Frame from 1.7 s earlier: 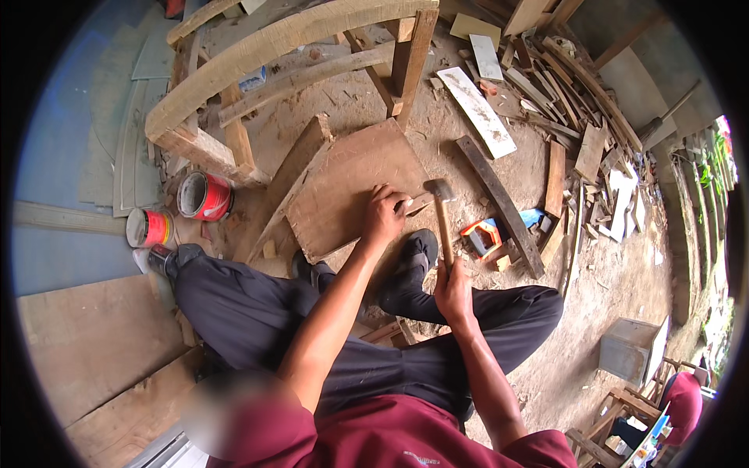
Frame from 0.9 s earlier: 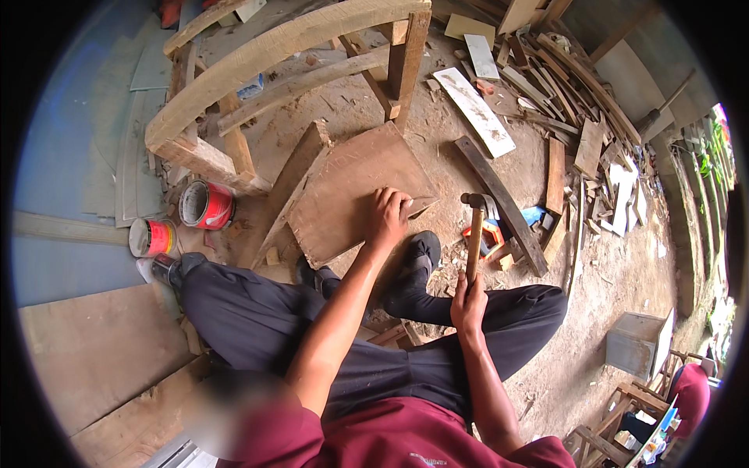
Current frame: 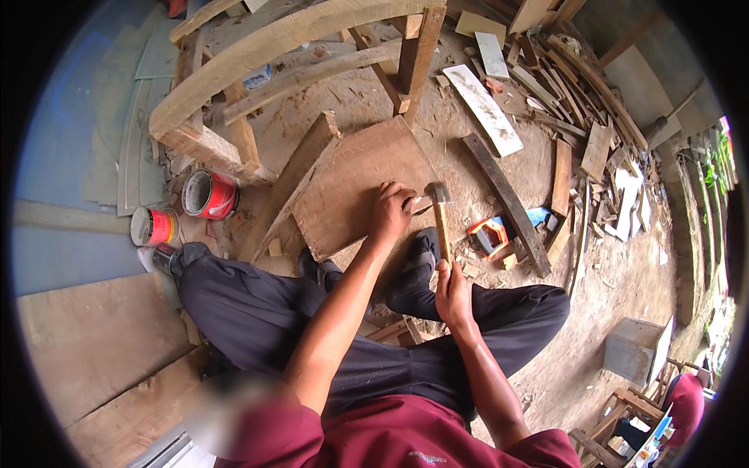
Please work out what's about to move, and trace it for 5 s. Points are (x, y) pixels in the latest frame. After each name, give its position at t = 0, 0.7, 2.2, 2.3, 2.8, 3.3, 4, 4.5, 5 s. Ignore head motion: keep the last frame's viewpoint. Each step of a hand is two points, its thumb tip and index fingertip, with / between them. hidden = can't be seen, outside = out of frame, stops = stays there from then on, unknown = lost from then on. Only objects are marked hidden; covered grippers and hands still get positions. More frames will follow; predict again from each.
claw hammer with wooden handle: (441, 222) (452, 214) (450, 214) (442, 219) (445, 217) (448, 220) (464, 222) (476, 229) (448, 229)
right hand: (444, 264)/(442, 272) (449, 259)/(450, 268) (448, 260)/(449, 270) (448, 262)/(451, 271) (447, 263)/(449, 273) (449, 263)/(450, 271) (453, 265)/(448, 273) (462, 271)/(455, 274) (446, 266)/(446, 275)

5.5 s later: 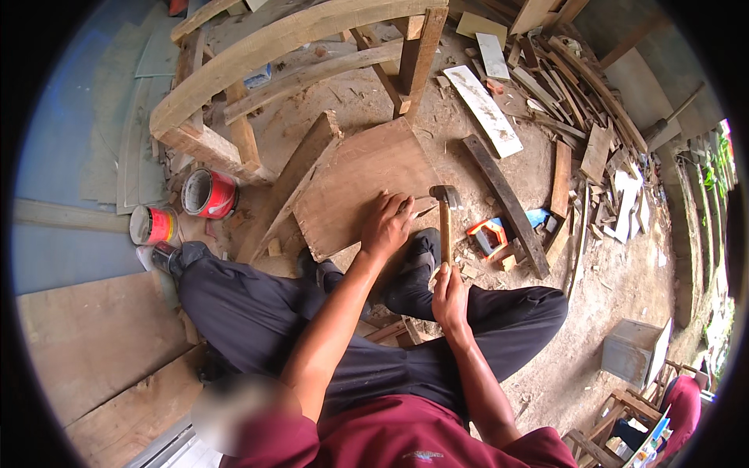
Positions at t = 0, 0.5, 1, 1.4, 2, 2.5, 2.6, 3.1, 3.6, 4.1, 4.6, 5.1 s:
claw hammer with wooden handle: (446, 226) (451, 219) (437, 221) (450, 221) (455, 212) (455, 219) (448, 227) (451, 217) (445, 220) (448, 225) (443, 227) (458, 218)

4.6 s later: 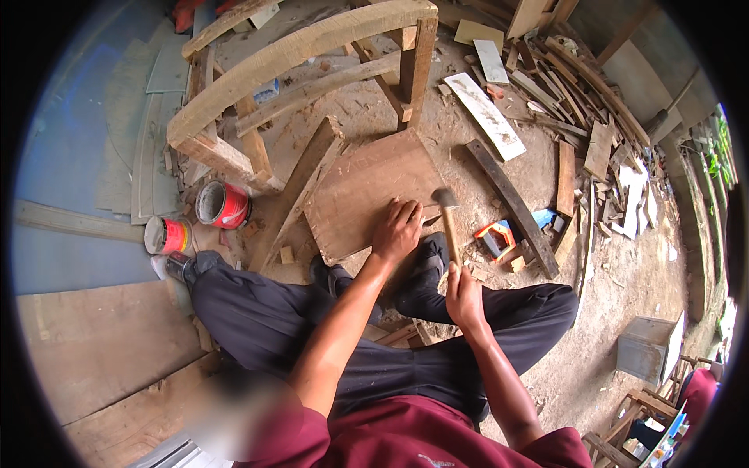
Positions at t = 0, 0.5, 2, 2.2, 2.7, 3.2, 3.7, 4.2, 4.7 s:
claw hammer with wooden handle: (449, 228) (463, 218) (438, 186) (444, 195) (442, 209) (531, 201) (455, 185) (411, 167) (405, 157)
long curved wooden plank with nails: (302, 187) (302, 187) (302, 187) (302, 187) (186, 200) (284, 208) (345, 206) (344, 211) (334, 213)
metal nail: (429, 206) (433, 208) (422, 212) (429, 224) (446, 224) (472, 226) (428, 213) (399, 202) (404, 197)
left hand: (421, 222)/(420, 206) (423, 221)/(422, 208) (357, 186)/(337, 165) (348, 155)/(305, 122) (140, 113)/(147, 90) (117, 190)/(144, 174) (230, 233)/(239, 226) (238, 242)/(247, 231) (241, 244)/(249, 230)
right hand: (453, 266)/(454, 280) (461, 264)/(461, 274) (415, 220)/(420, 236) (421, 233)/(425, 246) (423, 248)/(424, 264) (477, 245)/(474, 260) (432, 225)/(434, 236) (404, 211)/(412, 214) (411, 203)/(419, 206)

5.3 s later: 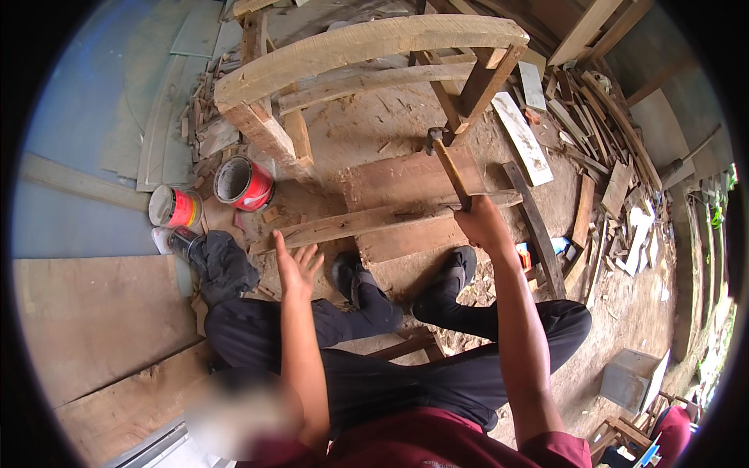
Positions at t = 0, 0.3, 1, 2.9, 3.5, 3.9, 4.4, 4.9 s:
claw hammer with wooden handle: (451, 171) (451, 172) (480, 185) (482, 284) (497, 253) (489, 251) (472, 256) (481, 258)
left hand: (277, 232)/(291, 240) (402, 225)/(397, 204) (441, 214)/(451, 210) (443, 209)/(449, 200) (432, 217)/(422, 194) (444, 219)/(435, 180) (439, 215)/(423, 193) (439, 213)/(423, 191)
right hand: (464, 216)/(467, 215) (465, 216)/(469, 219) (472, 220)/(475, 227) (466, 304)/(467, 307) (490, 291)/(480, 303) (485, 293)/(476, 309) (479, 297)/(477, 312) (480, 298)/(477, 310)

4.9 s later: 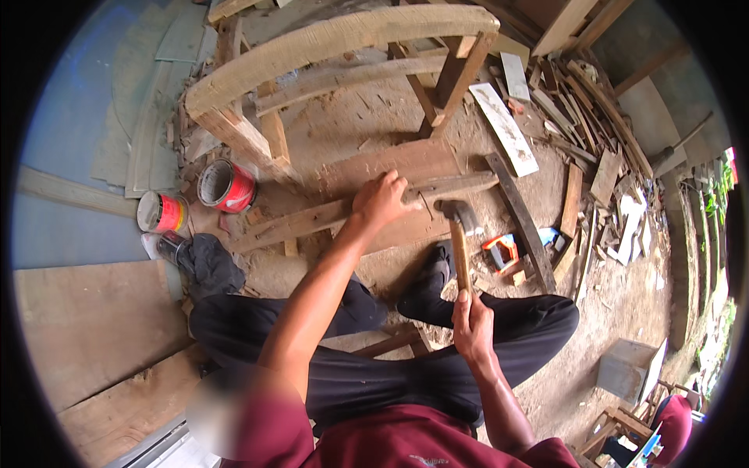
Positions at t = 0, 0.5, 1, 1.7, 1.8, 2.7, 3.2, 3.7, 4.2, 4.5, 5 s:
claw hammer with wooden handle: (460, 250) (457, 257) (482, 259) (494, 277) (495, 275) (421, 181) (410, 201) (446, 198) (450, 209) (448, 214) (460, 214)
long curved wooden plank with nails: (370, 205) (364, 205) (364, 206) (364, 206) (364, 206) (364, 200) (357, 207) (341, 216) (323, 251) (318, 264) (333, 244)
metal nail: (426, 205) hidden hidden hidden hidden (369, 248) (339, 216) (391, 196) (393, 225) (399, 235) (405, 228)
left hand: (417, 207)/(400, 185) (417, 208)/(398, 186) (421, 258)/(423, 255) (408, 284)/(407, 279) (407, 286)/(408, 280) (372, 249)/(372, 254) (341, 226)/(339, 215) (397, 201)/(395, 198) (395, 222)/(396, 219) (402, 229)/(401, 225) (404, 228)/(404, 225)
right hand: (460, 291)/(459, 304) (460, 296)/(458, 313) (476, 286)/(466, 306) (482, 307)/(472, 325) (483, 306)/(473, 323) (444, 202)/(443, 175) (427, 234)/(438, 230) (441, 233)/(448, 232) (443, 244)/(451, 240) (443, 248)/(452, 239) (454, 256)/(459, 249)

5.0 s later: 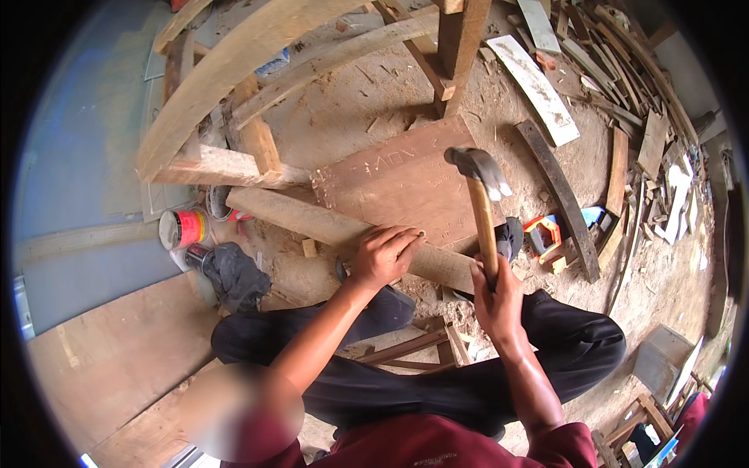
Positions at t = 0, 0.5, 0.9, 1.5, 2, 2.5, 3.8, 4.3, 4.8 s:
claw hammer with wooden handle: (482, 216) (476, 273) (467, 268) (477, 271) (499, 267) (491, 259) (501, 210) (470, 202) (483, 215)
long curved wooden plank with nails: (356, 238) (378, 222) (378, 221) (376, 227) (373, 229) (376, 228) (374, 239) (352, 262) (365, 241)
left hand: (416, 237)/(416, 234) (426, 238)/(424, 232) (427, 236)/(425, 232) (426, 239)/(425, 233) (430, 239)/(422, 234) (434, 240)/(421, 234) (436, 243)/(418, 235) (400, 243)/(405, 227) (386, 211)/(388, 199)
right hand: (475, 270)/(481, 260) (470, 329)/(480, 323) (476, 318)/(486, 315) (474, 325)/(484, 326) (479, 322)/(488, 326) (477, 315)/(483, 321) (519, 260)/(516, 292) (478, 243)/(485, 268) (507, 246)/(498, 263)

